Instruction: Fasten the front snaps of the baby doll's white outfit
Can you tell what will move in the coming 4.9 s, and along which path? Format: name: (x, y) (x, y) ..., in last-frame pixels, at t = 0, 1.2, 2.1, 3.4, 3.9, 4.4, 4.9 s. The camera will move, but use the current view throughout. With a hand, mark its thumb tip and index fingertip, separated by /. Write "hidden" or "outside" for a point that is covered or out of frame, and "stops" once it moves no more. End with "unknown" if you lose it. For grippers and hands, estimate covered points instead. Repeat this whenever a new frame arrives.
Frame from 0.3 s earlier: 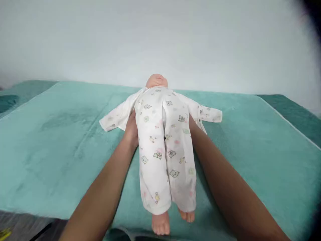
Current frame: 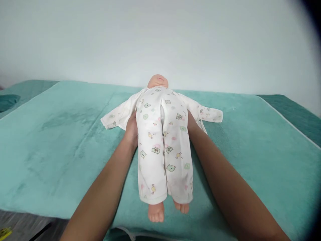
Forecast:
baby doll in white printed outfit: (162, 129) (158, 141) (161, 137) hidden (162, 133) (163, 137) (162, 138)
right hand: (174, 111)/(170, 106) (164, 208)/(159, 211) (199, 232)/(197, 234) unknown

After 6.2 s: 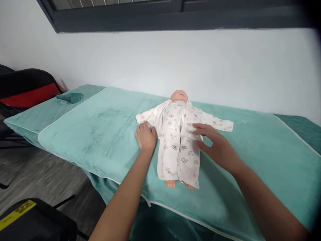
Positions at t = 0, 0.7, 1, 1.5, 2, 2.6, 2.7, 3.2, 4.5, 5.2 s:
left hand: (152, 127)/(148, 122) (166, 114)/(163, 125) (183, 132)/(186, 132) (185, 132)/(190, 131) (163, 140)/(168, 138) (180, 100)/(179, 104) (180, 100)/(179, 103) (179, 100)/(179, 103) (180, 101)/(180, 96) (179, 101)/(183, 101)
right hand: (198, 139)/(195, 134) (195, 105)/(196, 110) (177, 102)/(180, 102) (187, 106)/(185, 102) (182, 104)/(189, 108) (188, 97)/(188, 99) (187, 97)/(187, 98) (182, 99)/(181, 101) (183, 103)/(181, 101) (185, 103)/(182, 102)

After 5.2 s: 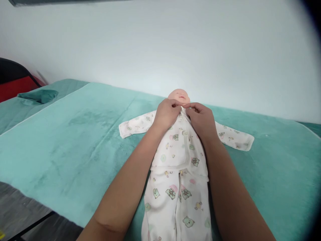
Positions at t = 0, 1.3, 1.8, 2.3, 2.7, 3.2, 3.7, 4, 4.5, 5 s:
left hand: (179, 108)/(185, 108) (174, 111)/(183, 108) (178, 117)/(180, 120) (182, 117)/(182, 122) (182, 116)/(182, 121) (184, 117)/(182, 124) (183, 119)/(182, 125) (180, 115)/(178, 121) (186, 129)/(182, 135) (184, 138)/(182, 138)
right hand: (188, 111)/(183, 108) (190, 116)/(182, 112) (183, 124)/(187, 126) (182, 123)/(186, 126) (190, 118)/(189, 120) (189, 118)/(187, 121) (185, 123)/(187, 118) (185, 124)/(192, 129) (189, 143)/(195, 147) (188, 134)/(194, 141)

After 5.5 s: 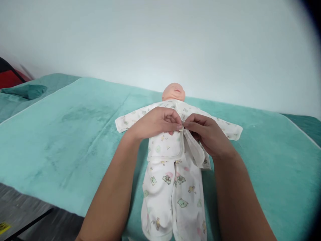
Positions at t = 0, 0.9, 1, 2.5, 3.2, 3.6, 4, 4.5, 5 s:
left hand: (184, 127)/(182, 128) (184, 127)/(182, 126) (184, 127)/(182, 126) (182, 129)/(182, 127) (174, 130)/(182, 127) (174, 130)/(182, 126) (176, 130)/(182, 126) (176, 127)/(182, 128) (176, 124)/(181, 124)
right hand: (182, 122)/(189, 130) (183, 120)/(186, 131) (183, 120)/(186, 132) (182, 127)/(183, 126) (182, 127)/(183, 126) (182, 127)/(183, 127) (181, 126)/(182, 126) (182, 126)/(183, 129) (182, 124)/(183, 127)

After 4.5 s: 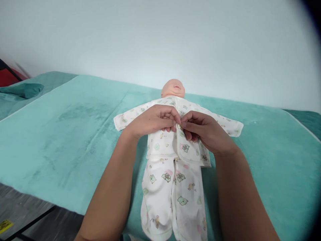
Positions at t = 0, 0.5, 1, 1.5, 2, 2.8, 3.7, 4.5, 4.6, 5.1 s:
baby doll in white printed outfit: (175, 149) (175, 148) (175, 148) (175, 148) (175, 146) (177, 145) (177, 145) (177, 155) (176, 157) (176, 165)
left hand: (174, 125)/(181, 125) (175, 121)/(180, 121) (174, 101)/(179, 103) (171, 103)/(175, 104) (139, 120)/(138, 108) (108, 127)/(116, 118) (114, 129)/(120, 117) (154, 231)/(152, 211) (158, 234)/(154, 212) outside/(159, 219)
right hand: (181, 123)/(182, 126) (181, 121)/(182, 124) (180, 122)/(183, 126) (185, 117)/(186, 121) (193, 116)/(189, 108) (234, 131)/(237, 127) (234, 137)/(233, 131) outside/(197, 236) outside outside

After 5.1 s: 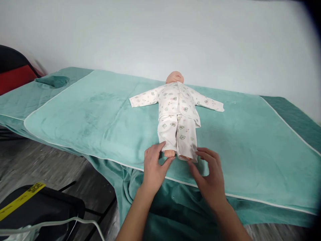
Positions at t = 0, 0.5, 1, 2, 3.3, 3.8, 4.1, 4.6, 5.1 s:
baby doll in white printed outfit: (177, 114) (198, 105) (203, 101) (189, 107) (231, 112) stops
left hand: (173, 157)/(168, 142) (166, 157)/(167, 142) (159, 157)/(161, 145) (161, 109)/(159, 107) (97, 195)/(100, 184) unknown
right hand: (190, 162)/(194, 154) (176, 151)/(174, 150) (183, 159)/(182, 151) (197, 109)/(197, 112) (203, 138)/(198, 136) (214, 192)/(204, 189) (200, 197)/(190, 197) (136, 209)/(148, 156) (195, 154)/(216, 132)

